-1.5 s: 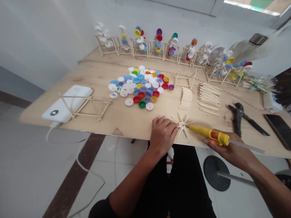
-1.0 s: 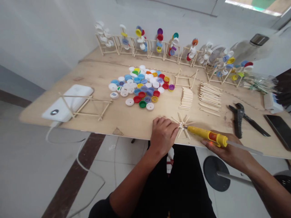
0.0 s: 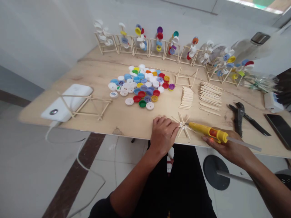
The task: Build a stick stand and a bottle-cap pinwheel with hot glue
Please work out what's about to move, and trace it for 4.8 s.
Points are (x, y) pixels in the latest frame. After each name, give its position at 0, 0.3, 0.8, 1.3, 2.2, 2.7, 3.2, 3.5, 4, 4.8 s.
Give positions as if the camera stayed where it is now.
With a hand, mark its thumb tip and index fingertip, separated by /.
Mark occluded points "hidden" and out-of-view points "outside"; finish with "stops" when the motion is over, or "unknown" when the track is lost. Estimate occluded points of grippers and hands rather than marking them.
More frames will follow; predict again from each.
yellow hot glue gun: (211, 132) (213, 134) (208, 131) (209, 135) (213, 136) (211, 139) (216, 140) outside (270, 131) (250, 127)
right hand: (206, 138)/(205, 138) (206, 139)/(207, 141) (203, 137)/(205, 139) (203, 140)/(205, 143) (207, 142)/(208, 143) (204, 145)/(201, 144) (205, 145)/(201, 140) (273, 141)/(256, 131) unknown

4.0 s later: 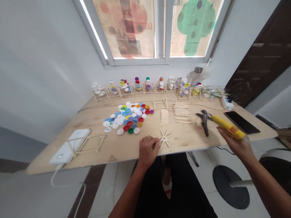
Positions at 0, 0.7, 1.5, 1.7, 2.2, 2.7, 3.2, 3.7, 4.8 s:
yellow hot glue gun: (206, 123) (212, 124) stops
white bottle cap with hole: (137, 130) (137, 130) (137, 130) (137, 130) (136, 131) (149, 134) (169, 152) (169, 137) (164, 138)
left hand: (158, 143)/(161, 142) (158, 142)/(161, 142) (157, 141)/(160, 141) (157, 142)/(160, 141) (136, 135)/(137, 132) (147, 137)/(149, 137) (165, 154)/(169, 154) (156, 144)/(158, 140) (157, 143)/(159, 142)

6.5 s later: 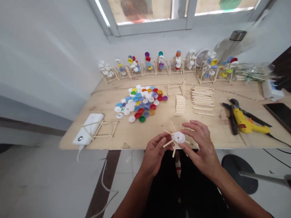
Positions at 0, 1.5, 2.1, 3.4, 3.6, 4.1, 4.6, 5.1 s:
spoked wooden stick wheel: (176, 139) (175, 165) (176, 165) (173, 146) (175, 147) (171, 143) (185, 148) (184, 149)
white bottle cap with hole: (179, 137) (179, 164) (180, 164) (177, 143) (176, 144) (173, 140) (189, 146) (188, 147)
left hand: (166, 139)/(170, 134) (172, 165)/(175, 153) (173, 166)/(175, 155) (172, 148)/(169, 138) (170, 149)/(171, 139) (167, 146)/(165, 138) (183, 152)/(181, 143) (182, 142)/(179, 142)
right hand: (181, 143)/(180, 133) (183, 172)/(180, 159) (183, 172)/(180, 159) (193, 149)/(191, 137) (195, 146)/(188, 134) (194, 148)/(186, 142) (191, 153)/(187, 154) (190, 153)/(187, 154)

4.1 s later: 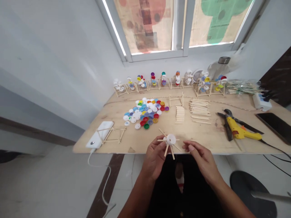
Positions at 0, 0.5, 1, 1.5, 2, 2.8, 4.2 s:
spoked wooden stick wheel: (170, 142) (182, 147) (181, 148) (187, 144) (185, 140) (178, 138) (180, 137)
white bottle cap with hole: (171, 139) (185, 145) (184, 146) (191, 143) (188, 138) (181, 137) (180, 136)
left hand: (166, 143)/(165, 138) (180, 150)/(178, 143) (179, 142)/(177, 142) (137, 144)/(135, 144) (149, 151)/(149, 148) (177, 140)/(177, 142) (179, 139)/(179, 134)
right hand: (189, 147)/(183, 143) (186, 150)/(184, 152) (186, 151)/(184, 153) (192, 146)/(191, 147) (189, 142)/(188, 141) (184, 145)/(182, 143) (192, 141)/(190, 137)

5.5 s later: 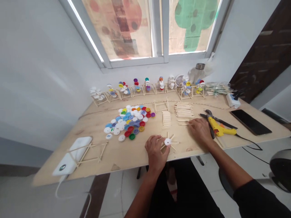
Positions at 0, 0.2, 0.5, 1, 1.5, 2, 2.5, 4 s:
thin wooden stick: (185, 125) (185, 125) (185, 125) (183, 127) (175, 145) (170, 158) (166, 160) (162, 160)
left hand: (167, 145)/(166, 140) (167, 145)/(166, 140) (167, 146)/(166, 140) (167, 146)/(167, 140) (166, 146)/(167, 144) (166, 156)/(166, 160) (163, 158)/(165, 158) (158, 158)/(159, 160)
right hand: (190, 125)/(189, 124) (190, 125)/(190, 126) (190, 125)/(191, 127) (189, 128)/(189, 130) (183, 148)/(183, 150) (180, 162)/(179, 163) (178, 164)/(177, 166) (171, 165)/(171, 170)

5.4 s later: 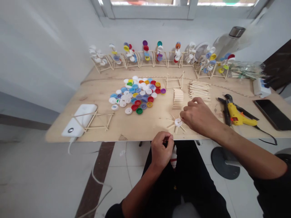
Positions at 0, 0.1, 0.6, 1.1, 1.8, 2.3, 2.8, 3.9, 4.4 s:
spoked wooden stick wheel: (178, 123) (178, 123) (179, 123) (181, 127) (180, 130) (183, 135) (181, 137) (146, 123) (138, 123)
white bottle cap with hole: (178, 122) (178, 122) (180, 122) (184, 126) (183, 130) (187, 134) (184, 135) (148, 121) (139, 121)
thin wooden stick: (181, 117) (179, 117) (185, 120) (194, 125) (190, 131) (177, 136) (172, 138) (136, 121) hidden
left hand: (171, 138)/(172, 140) (171, 138)/(172, 140) (168, 132)/(169, 125) (176, 136)/(177, 125) (178, 137)/(175, 126) (181, 142)/(180, 131) (180, 144)/(178, 133) (141, 125)/(140, 119) (129, 124)/(132, 118)
right hand: (182, 116)/(187, 121) (181, 116)/(185, 121) (186, 120)/(189, 122) (195, 124)/(194, 127) (193, 130)/(192, 133) (190, 135)/(189, 137) (186, 135)/(185, 142) (200, 114)/(199, 112) (160, 107)/(159, 105)

